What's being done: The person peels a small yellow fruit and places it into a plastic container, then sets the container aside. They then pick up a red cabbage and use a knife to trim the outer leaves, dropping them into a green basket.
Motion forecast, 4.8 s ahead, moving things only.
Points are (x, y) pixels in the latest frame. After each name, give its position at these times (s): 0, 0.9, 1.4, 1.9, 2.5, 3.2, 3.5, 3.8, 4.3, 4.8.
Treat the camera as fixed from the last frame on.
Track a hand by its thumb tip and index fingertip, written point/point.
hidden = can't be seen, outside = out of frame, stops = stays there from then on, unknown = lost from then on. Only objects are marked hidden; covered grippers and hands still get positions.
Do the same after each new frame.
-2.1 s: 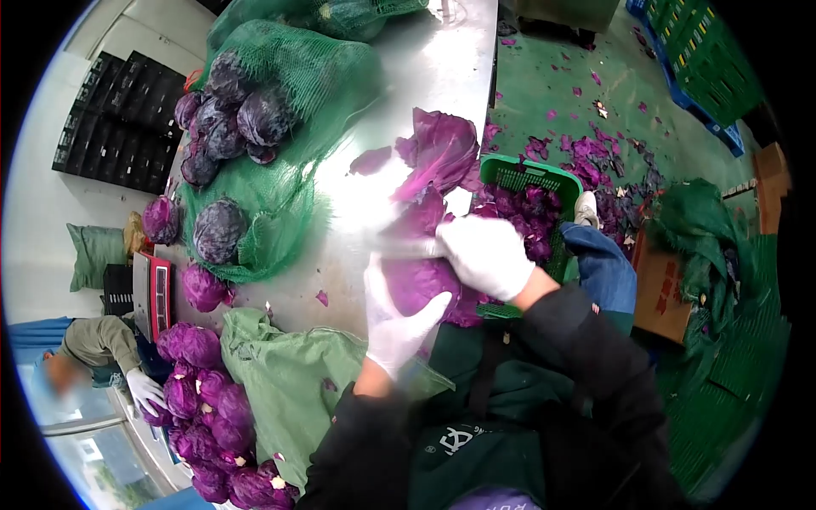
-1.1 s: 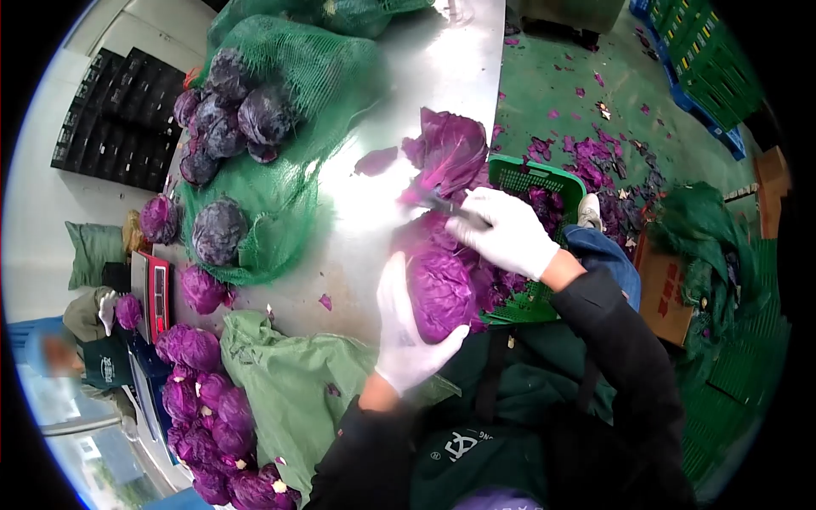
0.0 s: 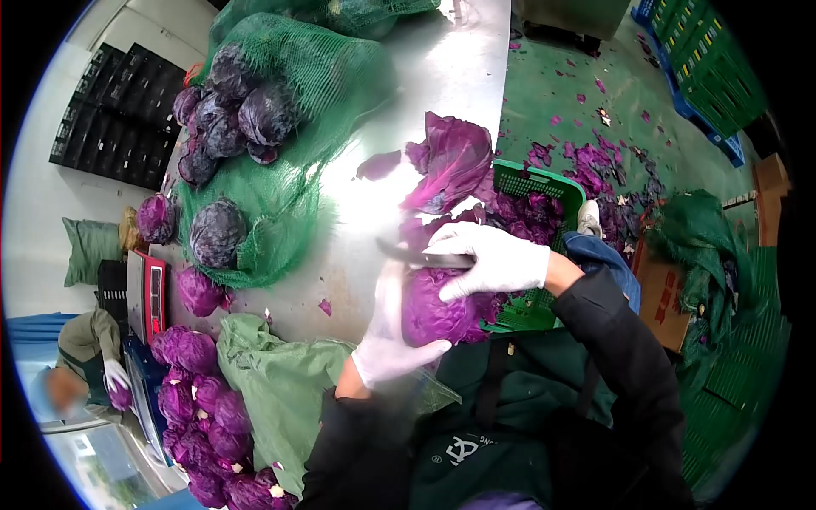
curved steel knife: (425, 258) (451, 190) (459, 291) (476, 280) (499, 274) (470, 258) (453, 299) (463, 262) (487, 244) (460, 253)
bright purple cabbage: (439, 303) (419, 311) (434, 304) (451, 298) (431, 297) (432, 287) (444, 279) (455, 286) (434, 304) (378, 340)
left hand: (446, 346)/(406, 255) (435, 339)/(385, 288) (407, 313)/(413, 294) (471, 330)/(417, 266) (409, 310)/(400, 281) (467, 318)/(393, 259) (467, 317)/(411, 259) (477, 313)/(438, 257) (453, 348)/(395, 284) (324, 355)/(374, 304)
right hand: (444, 298)/(424, 252) (462, 215)/(469, 183) (447, 338)/(464, 260) (474, 305)/(477, 260) (481, 293)/(471, 270) (490, 304)/(496, 254) (475, 327)/(486, 267) (487, 287)/(495, 255) (486, 275)/(498, 222) (448, 297)/(437, 276)

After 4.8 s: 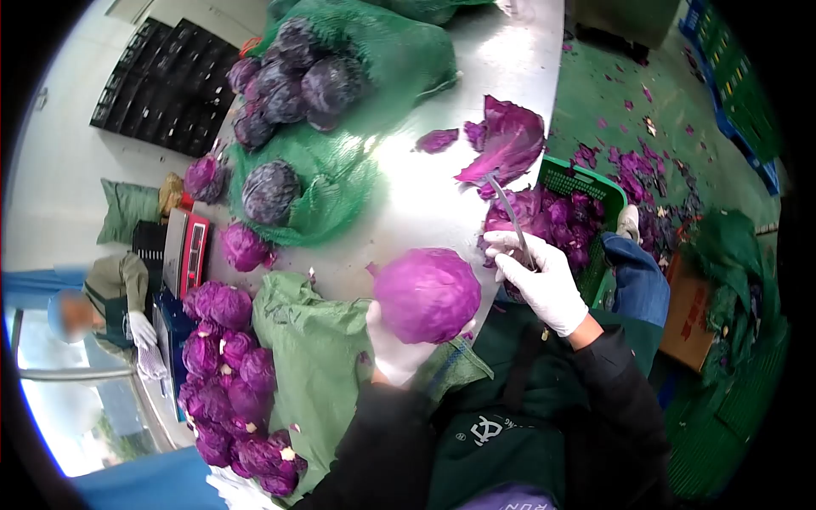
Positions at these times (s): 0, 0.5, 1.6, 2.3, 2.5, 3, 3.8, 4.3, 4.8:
curved steel knife: (513, 219) (511, 236) (403, 313) (452, 279) (466, 277) (471, 276) (462, 301) (536, 193) (557, 198)
bright purple cabbage: (427, 296) (276, 342) (390, 289) (388, 291) (371, 302) (156, 373) (183, 363) stops
small bright purple cabbage: (245, 246) (245, 246) (245, 246) (245, 246) (245, 246) (245, 246) (245, 246) (247, 247) (228, 266)
left hand: (374, 302)/(425, 262) (258, 363)/(284, 313) (336, 295)/(394, 270) (330, 303)/(377, 268) (319, 314)/(364, 281) (166, 360)/(144, 376) (182, 353)/(170, 361) (261, 250)/(229, 213) (212, 261)/(198, 259)
right hand: (499, 259)/(489, 239) (496, 265)/(486, 256) (435, 301)/(418, 274) (435, 283)/(434, 264) (427, 293)/(424, 292) (466, 306)/(469, 312) (452, 325)/(449, 323) (523, 218)/(519, 205) (541, 215)/(530, 212)

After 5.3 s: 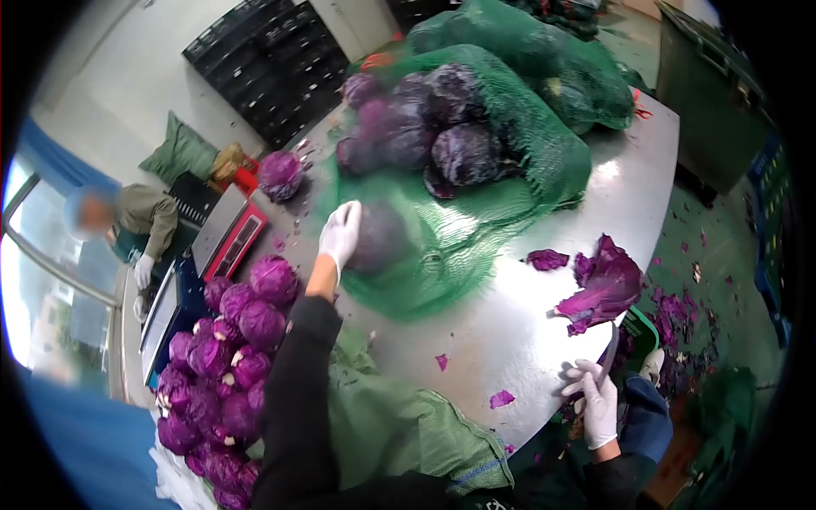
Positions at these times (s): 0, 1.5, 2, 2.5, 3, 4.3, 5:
curved steel knife: (608, 357) (620, 334) (605, 406) (576, 401) (569, 383) (611, 367) (611, 397)
large dark-leaved red cabbage: (372, 236) (575, 392) (554, 391) (560, 389) (566, 395) (570, 393) (558, 402)
left hand: (363, 216)/(357, 204) (568, 430)/(577, 348) (553, 418)/(556, 348) (561, 416)/(566, 351) (568, 419)/(575, 360) (561, 396)/(555, 357) (547, 388)/(552, 361)
right hand: (587, 371)/(577, 364) (617, 344)/(617, 331) (599, 423)/(609, 400) (574, 420)/(582, 416) (567, 401)/(570, 386) (618, 394)/(630, 367) (596, 428)/(623, 389)

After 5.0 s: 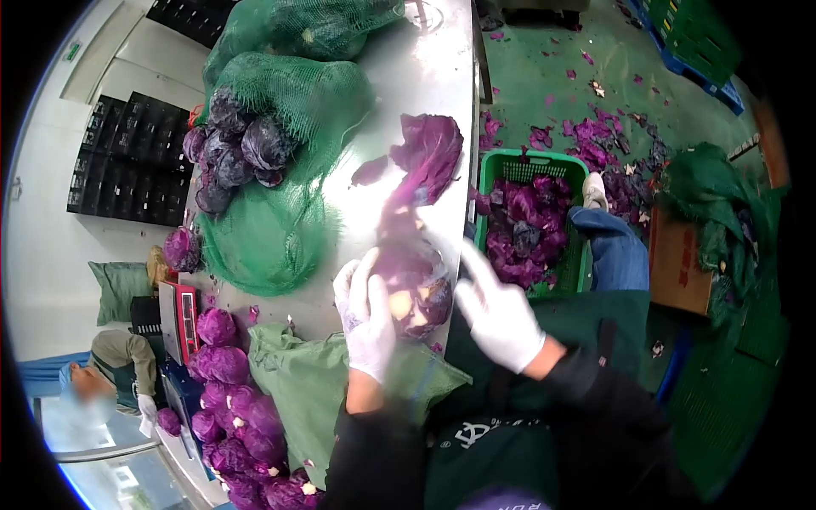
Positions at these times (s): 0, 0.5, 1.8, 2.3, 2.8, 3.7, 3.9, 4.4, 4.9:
curved steel knife: (453, 252) (471, 219) (427, 274) (470, 210) (414, 255) (394, 270) (406, 274) (429, 259) (459, 205)
large dark-leaved red cabbage: (408, 286) (410, 285) (405, 288) (406, 294) (403, 300) (389, 301) (395, 302) (398, 296) (404, 294)
left hand: (378, 279)/(372, 255) (386, 281)/(383, 257) (403, 290)/(374, 263) (398, 307)/(370, 280) (402, 306)/(377, 272) (372, 310)/(351, 287) (395, 291)/(400, 263) (373, 282)/(358, 258) (389, 298)/(374, 263)
right hand: (457, 291)/(467, 237) (477, 236)/(478, 216) (451, 310)/(457, 262) (485, 237)/(483, 243) (425, 295)/(434, 253) (415, 304)/(426, 284) (433, 298)/(434, 283) (445, 290)/(439, 251) (477, 225)/(472, 217)

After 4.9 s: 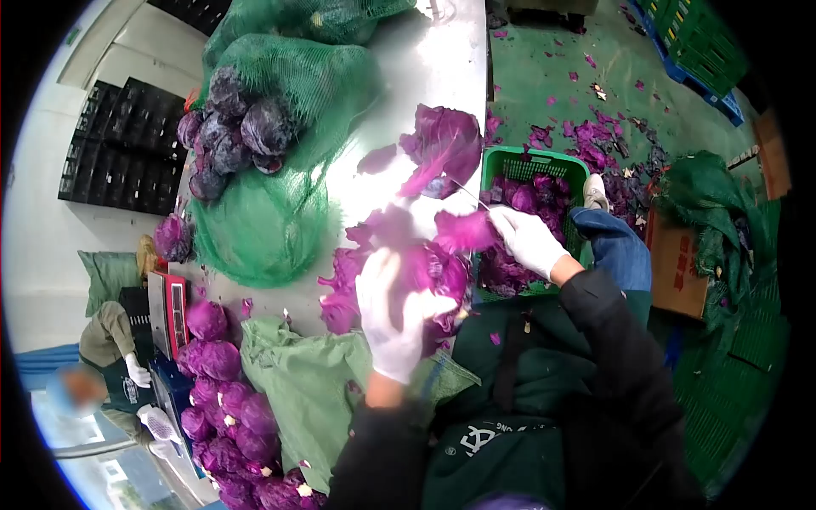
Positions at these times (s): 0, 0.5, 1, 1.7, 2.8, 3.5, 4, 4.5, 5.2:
curved steel knife: (474, 198) (476, 205) (428, 256) (427, 244) (476, 208) (505, 186) (507, 204) (467, 199) (443, 198)
large dark-leaved red cabbage: (420, 288) (416, 289) (403, 290) (405, 284) (423, 246) (412, 254) (427, 256) (437, 242) (446, 234)
left hand: (403, 293)/(388, 254) (403, 298)/(386, 260) (436, 321)/(369, 259) (437, 316)/(367, 268) (437, 269)/(372, 217) (416, 268)/(366, 228) (439, 283)/(381, 224) (469, 267)/(401, 216) (486, 260)/(419, 203)
right hand: (493, 218)/(486, 211) (465, 221)/(466, 196) (452, 289)/(443, 255) (431, 300)/(439, 237) (468, 267)/(480, 222) (505, 220)/(514, 210) (508, 217)/(510, 211) (495, 246)/(494, 214) (487, 224)/(482, 182)

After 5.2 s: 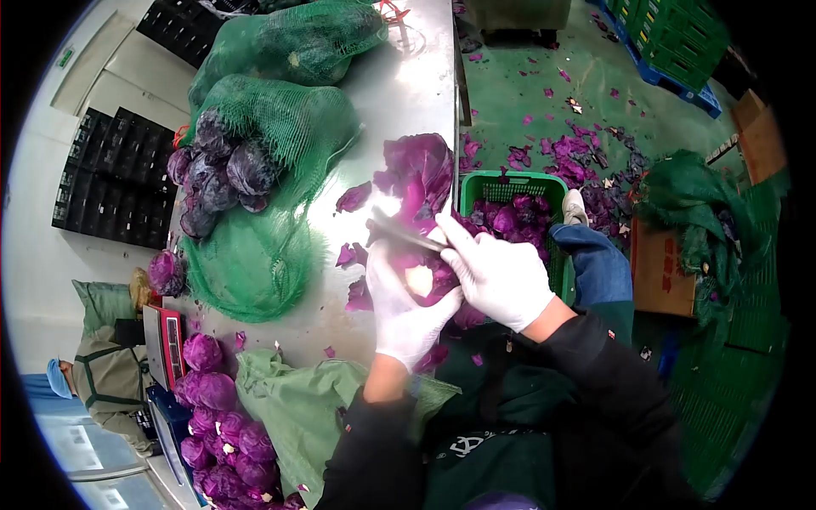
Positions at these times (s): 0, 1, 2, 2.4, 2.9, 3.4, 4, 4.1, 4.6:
curved steel knife: (408, 236) (440, 262) (452, 177) (422, 262) (479, 205) (459, 217) (479, 184) (449, 241) (439, 199)
large dark-leaved red cabbage: (414, 268) (407, 290) (400, 301) (397, 305) (391, 317) (391, 316) (408, 313) (409, 313) (404, 322)
left hand: (454, 288)/(388, 240) (439, 306)/(370, 265) (412, 332)/(362, 281) (393, 304)/(361, 276) (379, 339)/(358, 294) (386, 321)/(357, 290) (429, 343)/(366, 286) (433, 344)/(366, 287) (420, 362)/(360, 304)
right hand: (450, 256)/(444, 218) (439, 301)/(447, 249) (456, 198)/(469, 205) (425, 301)/(438, 257) (481, 231)/(489, 235) (464, 244)/(473, 242) (483, 215)/(491, 219) (442, 254)/(451, 245) (450, 247)/(456, 207)

